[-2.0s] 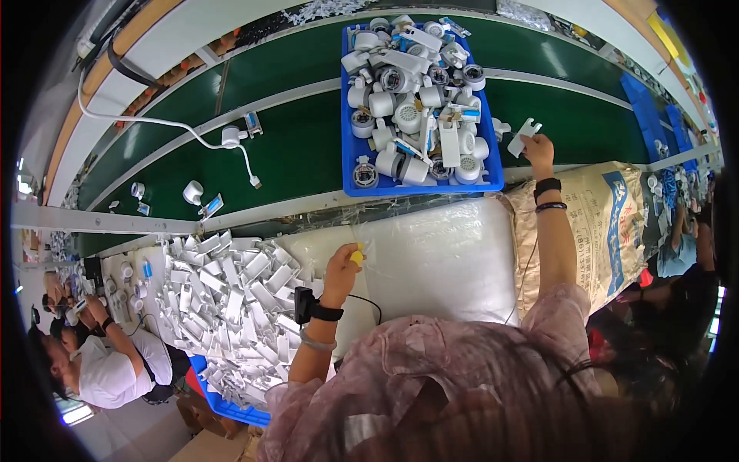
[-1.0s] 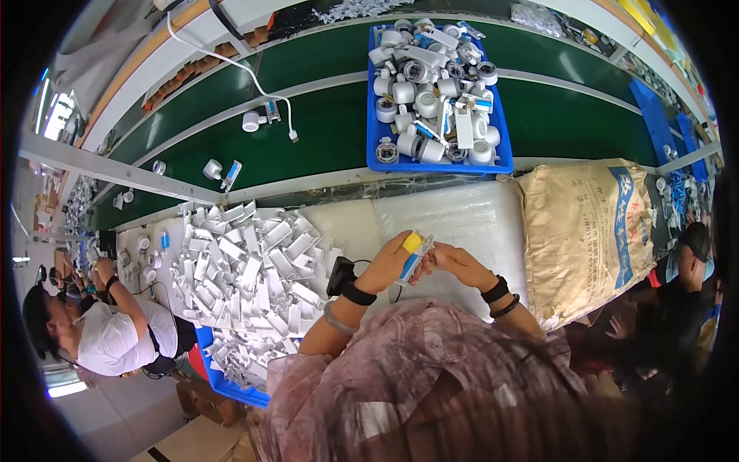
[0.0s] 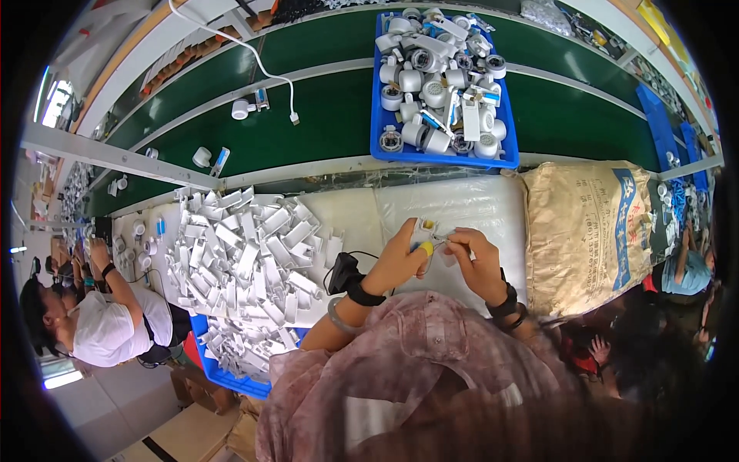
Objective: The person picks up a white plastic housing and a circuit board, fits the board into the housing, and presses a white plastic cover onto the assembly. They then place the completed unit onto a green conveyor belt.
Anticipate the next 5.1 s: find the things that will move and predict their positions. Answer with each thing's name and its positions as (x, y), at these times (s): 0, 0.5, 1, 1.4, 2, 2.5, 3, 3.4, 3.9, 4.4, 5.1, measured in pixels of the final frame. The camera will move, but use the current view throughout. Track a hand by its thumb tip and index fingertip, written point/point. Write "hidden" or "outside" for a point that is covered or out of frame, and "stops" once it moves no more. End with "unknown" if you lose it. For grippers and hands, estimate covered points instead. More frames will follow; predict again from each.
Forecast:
white round housing with hinged battery handle: (432, 239) (438, 228) (446, 235) (441, 235) (363, 165) (253, 137) stops
white round housing with hinged battery handle: (440, 98) (440, 98) (440, 98) (440, 98) (440, 98) (448, 100) (429, 210) (434, 250) (435, 260) (437, 258) (444, 238)
left hand: (425, 248)/(429, 230) (434, 260)/(436, 242) (439, 263)/(446, 238) (437, 258)/(442, 247) (348, 183)/(355, 179) (361, 209)/(352, 188) (435, 215)/(430, 198) (441, 257)/(448, 242) (424, 242)/(431, 238) (431, 253)/(436, 249) (436, 259)/(437, 241)
right hand: (449, 246)/(453, 241) (449, 252)/(450, 246) (451, 254)/(452, 248) (449, 256)/(450, 251) (447, 191)/(448, 180) (454, 113)/(464, 115) (432, 237)/(432, 231) (442, 262)/(432, 254) (446, 270)/(443, 267) (441, 278)/(446, 276) (453, 251)/(454, 247)

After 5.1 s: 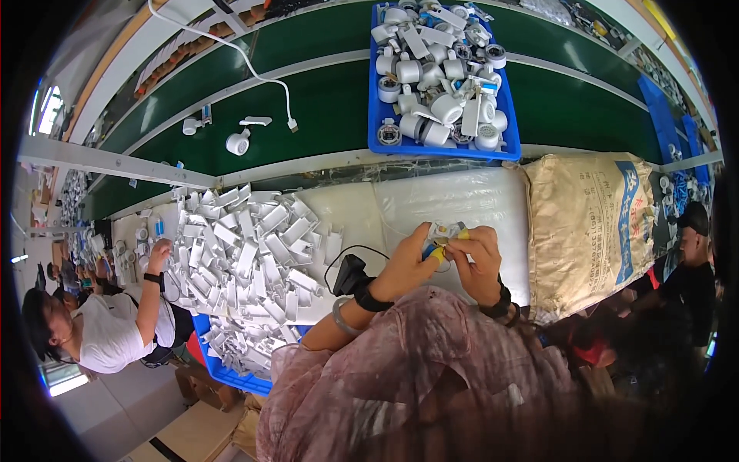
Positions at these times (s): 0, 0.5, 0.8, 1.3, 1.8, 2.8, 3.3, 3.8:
white round housing with hinged battery handle: (445, 234) (449, 238) (450, 238) (447, 234) (460, 226) stops
left hand: (437, 255)/(437, 236) (439, 260)/(440, 239) (443, 255)/(449, 241) (436, 247)/(440, 236) (426, 235)/(428, 232) (420, 243)/(427, 238) stops
right hand: (454, 247)/(455, 243) (453, 249)/(454, 245) (453, 251)/(455, 246) (448, 249)/(452, 244) (456, 243)/(474, 208) stops

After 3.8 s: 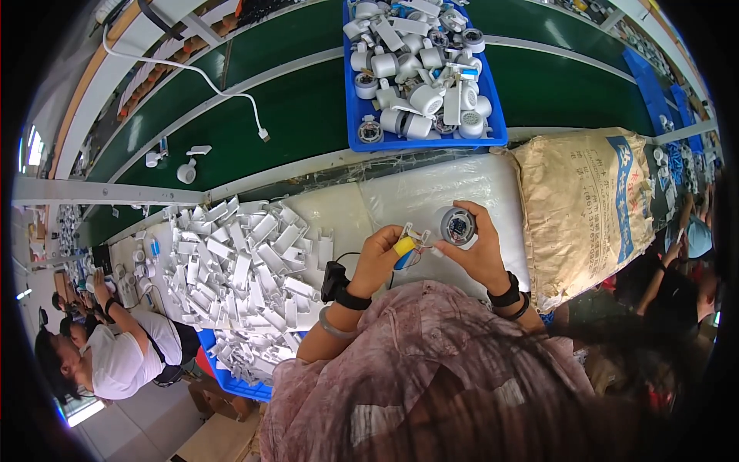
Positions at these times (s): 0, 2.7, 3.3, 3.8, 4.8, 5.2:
white round housing with hinged battery handle: (445, 231) (233, 146) stops
white round housing with hinged battery handle: (428, 98) (431, 236) (432, 230) (437, 231) (438, 242) (440, 242)
left hand: (409, 241)/(413, 236) (412, 240)/(420, 232) (425, 246)/(428, 222) (429, 255)/(433, 233) (434, 249)/(440, 240) (434, 254)/(441, 236)
right hand: (440, 244)/(459, 204) (441, 241)/(441, 234) (445, 241)/(446, 237) (444, 244)/(447, 239) stops

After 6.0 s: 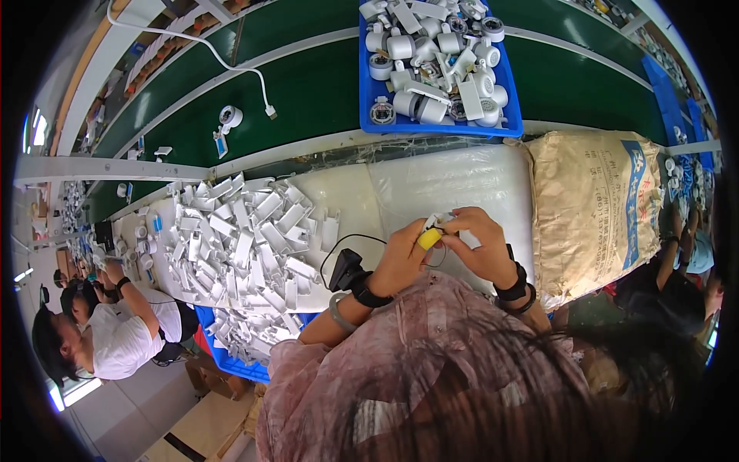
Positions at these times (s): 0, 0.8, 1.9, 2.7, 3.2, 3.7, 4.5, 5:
white round housing with hinged battery handle: (447, 229) (459, 219) (463, 230) (460, 232) (441, 214) (313, 130) (251, 102) (251, 102)
white round housing with hinged battery handle: (431, 110) (431, 110) (431, 110) (431, 110) (431, 110) (431, 110) (429, 122) (435, 242)
left hand: (433, 235)/(440, 231) (419, 232)/(421, 228) (420, 240)/(422, 232) (419, 241)/(422, 235) (409, 226)/(416, 223) (294, 139)/(296, 132) (408, 194)/(394, 163) (430, 254)/(427, 214)
right hand: (449, 237)/(448, 227) (448, 231)/(469, 194) (449, 243)/(464, 201) (448, 243)/(464, 200) (439, 227)/(450, 187) (439, 125)/(439, 106) (448, 136)/(444, 129) (453, 220)/(432, 220)

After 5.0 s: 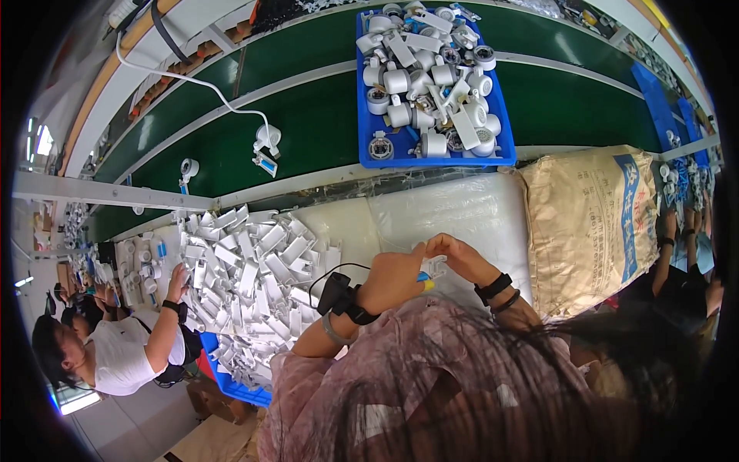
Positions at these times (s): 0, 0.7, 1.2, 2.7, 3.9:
white round housing with hinged battery handle: (432, 270) (438, 277) (429, 255) (441, 252) (440, 258)
left hand: (427, 282)/(423, 244) (412, 264)/(414, 240) (418, 255)/(423, 239) (432, 273)/(438, 256) (430, 270)/(435, 264)
right hand: (448, 249)/(428, 250) (446, 276)/(435, 274) (448, 255)/(454, 250) (445, 263)/(447, 259) (444, 269)/(444, 263)

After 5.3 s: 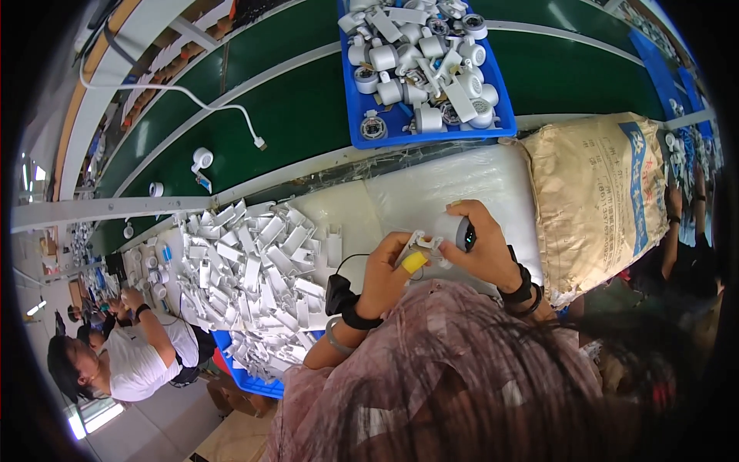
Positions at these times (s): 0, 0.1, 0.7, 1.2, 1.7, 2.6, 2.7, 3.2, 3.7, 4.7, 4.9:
white round housing with hinged battery handle: (443, 237) (448, 236) (449, 241) (447, 242) (446, 244) (338, 184) (315, 170) (259, 133) (259, 133) (335, 208) (356, 231)
white round housing with exposed face: (373, 128) (373, 128) (373, 128) (373, 128) (373, 128) (373, 128) (373, 128) (374, 129) (386, 124) (389, 114) (389, 114)
left hand: (421, 254)/(422, 241) (418, 258)/(417, 243) (421, 265)/(422, 250) (423, 267)/(422, 251) (420, 262)/(422, 249) (321, 183)/(323, 183) (301, 172)/(302, 169) (384, 227)/(387, 214) (344, 205)/(344, 191) (329, 238)/(339, 205) (347, 255)/(360, 220)

